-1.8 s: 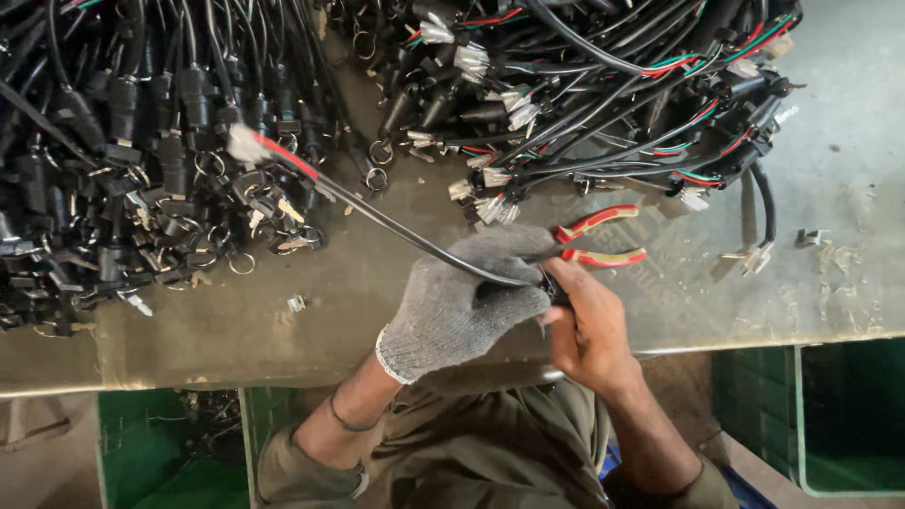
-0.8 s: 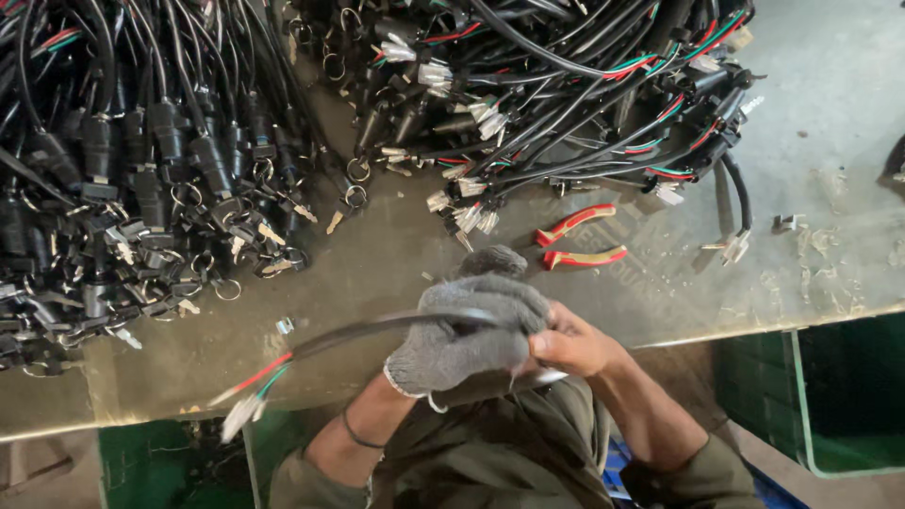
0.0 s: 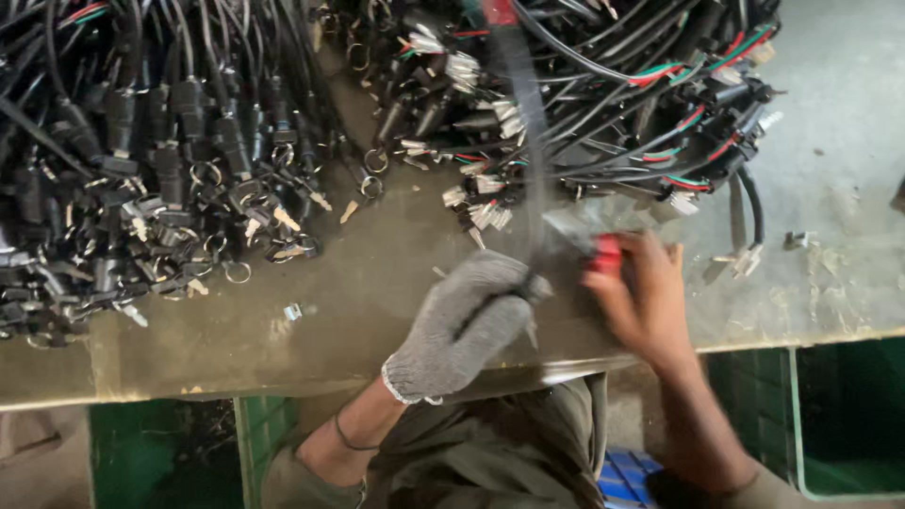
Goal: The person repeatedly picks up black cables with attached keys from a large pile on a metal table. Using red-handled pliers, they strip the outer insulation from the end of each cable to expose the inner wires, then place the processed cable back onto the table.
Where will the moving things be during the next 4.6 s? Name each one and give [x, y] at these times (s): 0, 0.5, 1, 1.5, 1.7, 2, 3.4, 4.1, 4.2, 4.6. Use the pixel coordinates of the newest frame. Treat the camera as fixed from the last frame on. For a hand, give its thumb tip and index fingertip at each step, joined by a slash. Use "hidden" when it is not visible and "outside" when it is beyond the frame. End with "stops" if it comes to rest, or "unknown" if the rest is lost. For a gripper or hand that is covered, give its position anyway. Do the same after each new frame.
red-handled pliers: [600, 252] [564, 293] [563, 289] [570, 298] [566, 301] [561, 300] [579, 242] stops
black key-switch cable: [536, 184] [598, 194] [581, 190] [596, 196] [609, 198] [612, 199] [338, 166] stops
black key-switch cable: hidden hidden hidden hidden hidden hidden [680, 229] [520, 264] [477, 243] [702, 396]
left hand: [514, 309]/[525, 288] [512, 304]/[515, 276] [536, 317]/[516, 241] [517, 312]/[517, 247] [505, 299]/[515, 244] [540, 329]/[532, 249] [582, 301]/[581, 254] [436, 256]/[479, 229] [492, 294]/[509, 261] [652, 428]/[641, 391]
right hand: [584, 277]/[602, 245] [552, 294]/[559, 251] [549, 298]/[561, 265] [556, 300]/[575, 285] [550, 306]/[570, 289] [543, 304]/[562, 282] [696, 240]/[645, 253] [515, 322]/[534, 319] [536, 314]/[550, 291] [892, 395]/[858, 405]

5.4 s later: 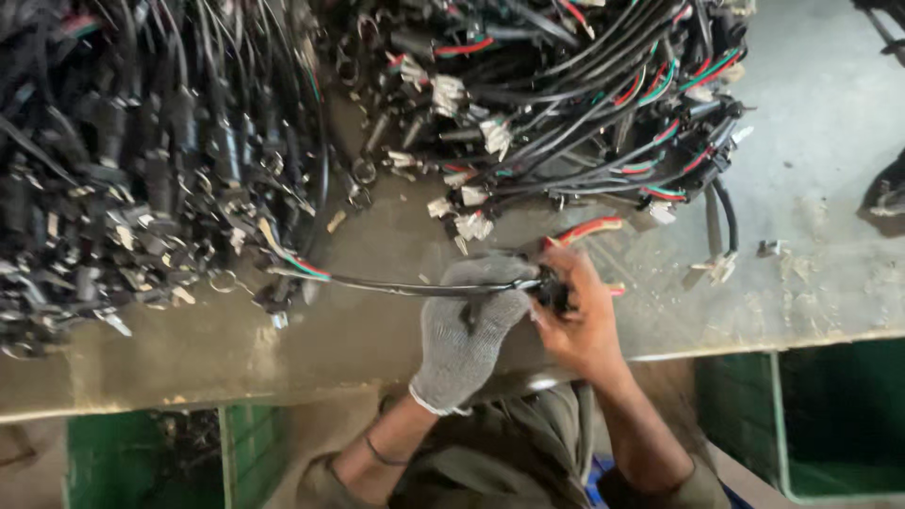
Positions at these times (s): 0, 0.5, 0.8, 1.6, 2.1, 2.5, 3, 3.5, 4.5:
red-handled pliers: [561, 242] [561, 242] [561, 242] [561, 242] [561, 242] [608, 261] [560, 300] [552, 304] [553, 318]
black key-switch cable: [431, 290] [414, 249] [429, 243] [436, 322] [552, 166] [604, 227] [597, 263] [584, 225] [584, 283]
left hand: [521, 300]/[513, 270] [532, 307]/[512, 273] [528, 304]/[523, 268] [535, 398]/[554, 354] [534, 301]/[531, 243] [515, 320]/[532, 298] [507, 310]/[515, 258] [528, 336]/[508, 257] [528, 359]/[539, 282]
right hand: [528, 300]/[543, 258] [549, 310]/[541, 272] [544, 313]/[541, 278] [543, 380]/[498, 331] [544, 298]/[566, 254] [584, 284]/[593, 255] [542, 302]/[556, 280] [540, 317]/[557, 287] [524, 316]/[532, 284]

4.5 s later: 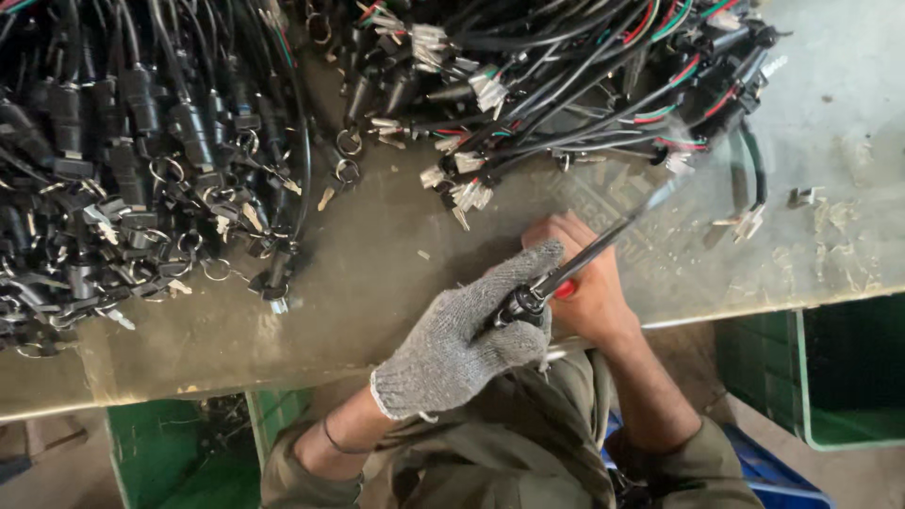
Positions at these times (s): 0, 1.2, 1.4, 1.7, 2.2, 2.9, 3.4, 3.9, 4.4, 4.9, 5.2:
red-handled pliers: [563, 284] [582, 208] stops
black key-switch cable: [594, 249] [124, 133] stops
black key-switch cable: hidden hidden hidden [635, 219] [591, 237] [660, 318] [550, 196] [408, 241] [418, 239] [420, 240] [433, 222]
left hand: [536, 332]/[545, 249] [477, 249]/[458, 187] [554, 260]/[548, 183] [596, 295]/[588, 240] [498, 294]/[510, 275] [617, 360]/[579, 283] [493, 279]/[525, 285] [485, 257]/[488, 236] [528, 280]/[512, 246] [523, 278]/[520, 252] [529, 287]/[509, 248]

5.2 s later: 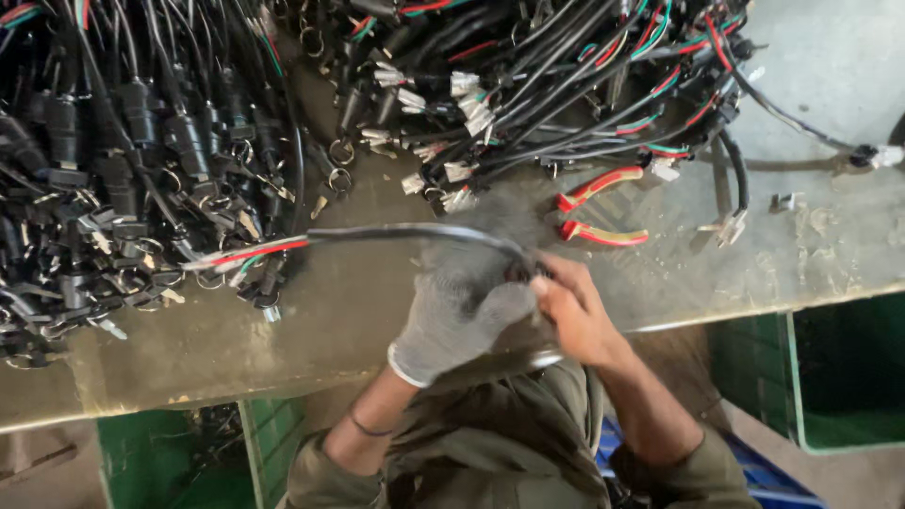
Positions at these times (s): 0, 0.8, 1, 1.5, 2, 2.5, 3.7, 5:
red-handled pliers: [570, 216] [570, 216] [570, 216] [610, 257] [545, 266] [542, 286] [521, 253] [542, 224]
black key-switch cable: [424, 230] [420, 217] [389, 119] [575, 157] [601, 169] [607, 166] [557, 159] [140, 119]
left hand: [518, 293]/[499, 255] [507, 292]/[514, 272] [468, 268]/[473, 224] [499, 306]/[521, 271] [488, 311]/[477, 230] [495, 309]/[480, 247] [466, 276]/[435, 220] [523, 300]/[512, 238]
right hand: [534, 284]/[522, 287] [521, 274]/[505, 250] [509, 281]/[521, 215] [569, 257]/[565, 225] [527, 259]/[551, 246] [533, 289]/[546, 264] [512, 265]/[533, 226] [596, 241]/[586, 234]

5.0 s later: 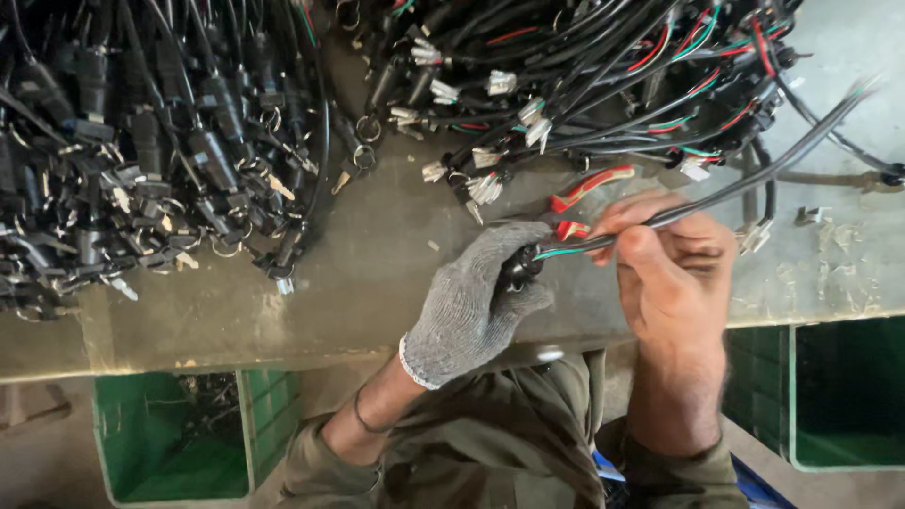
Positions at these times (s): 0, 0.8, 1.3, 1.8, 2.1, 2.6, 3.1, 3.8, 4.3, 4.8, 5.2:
black key-switch cable: [679, 211] [650, 214] [632, 237] [616, 284] [596, 285] [593, 250] [549, 236] [619, 313] [595, 239] [596, 279] [594, 267]
left hand: [540, 293]/[536, 230] [527, 283]/[520, 221] [533, 311]/[525, 247] [516, 306]/[522, 269] [511, 302]/[515, 263] [512, 296]/[512, 271] [482, 272]/[473, 219] [545, 339]/[556, 316] [530, 330]/[506, 254] [477, 316]/[506, 260] [474, 315]/[506, 259]
right hand: [623, 238]/[612, 231] [584, 246]/[582, 241] [577, 267]/[592, 242] [582, 294]/[576, 276] [573, 290]/[556, 279] [550, 284]/[544, 260] [625, 245]/[632, 244] [724, 268]/[771, 249] [551, 283]/[563, 232] [566, 300]/[546, 287] [555, 298]/[539, 286]

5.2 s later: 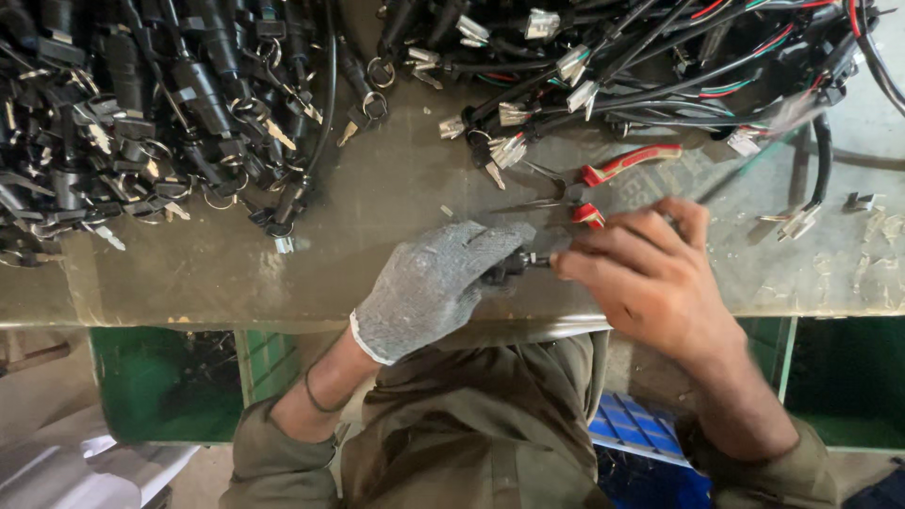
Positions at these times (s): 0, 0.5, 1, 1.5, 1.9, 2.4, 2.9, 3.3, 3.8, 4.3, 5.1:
red-handled pliers: [588, 194] [588, 194] [588, 194] [588, 194] [588, 194] [588, 194] [588, 194] [620, 203] [573, 255] [562, 258] [554, 276]
black key-switch cable: [622, 243] [617, 235] [616, 246] [625, 246] [611, 239] [612, 237] [591, 180] [632, 188] [663, 224] [613, 220] [653, 170]
left hand: [486, 285]/[527, 228] [488, 284]/[521, 228] [507, 293]/[516, 228] [511, 302]/[521, 243] [500, 294]/[514, 234] [494, 293]/[509, 239] [505, 277]/[515, 242] [506, 274]/[524, 244] [518, 280]/[544, 231] [536, 321]/[533, 215] [502, 274]/[529, 217]
right hand: [574, 273]/[559, 259] [551, 266]/[549, 250] [560, 274]/[569, 240] [580, 273]/[559, 262] [572, 262]/[553, 259] [554, 270]/[542, 254] [552, 214]/[609, 184] [597, 232]/[630, 204] [563, 268]/[561, 217] [541, 264]/[556, 238] [535, 287]/[559, 260]

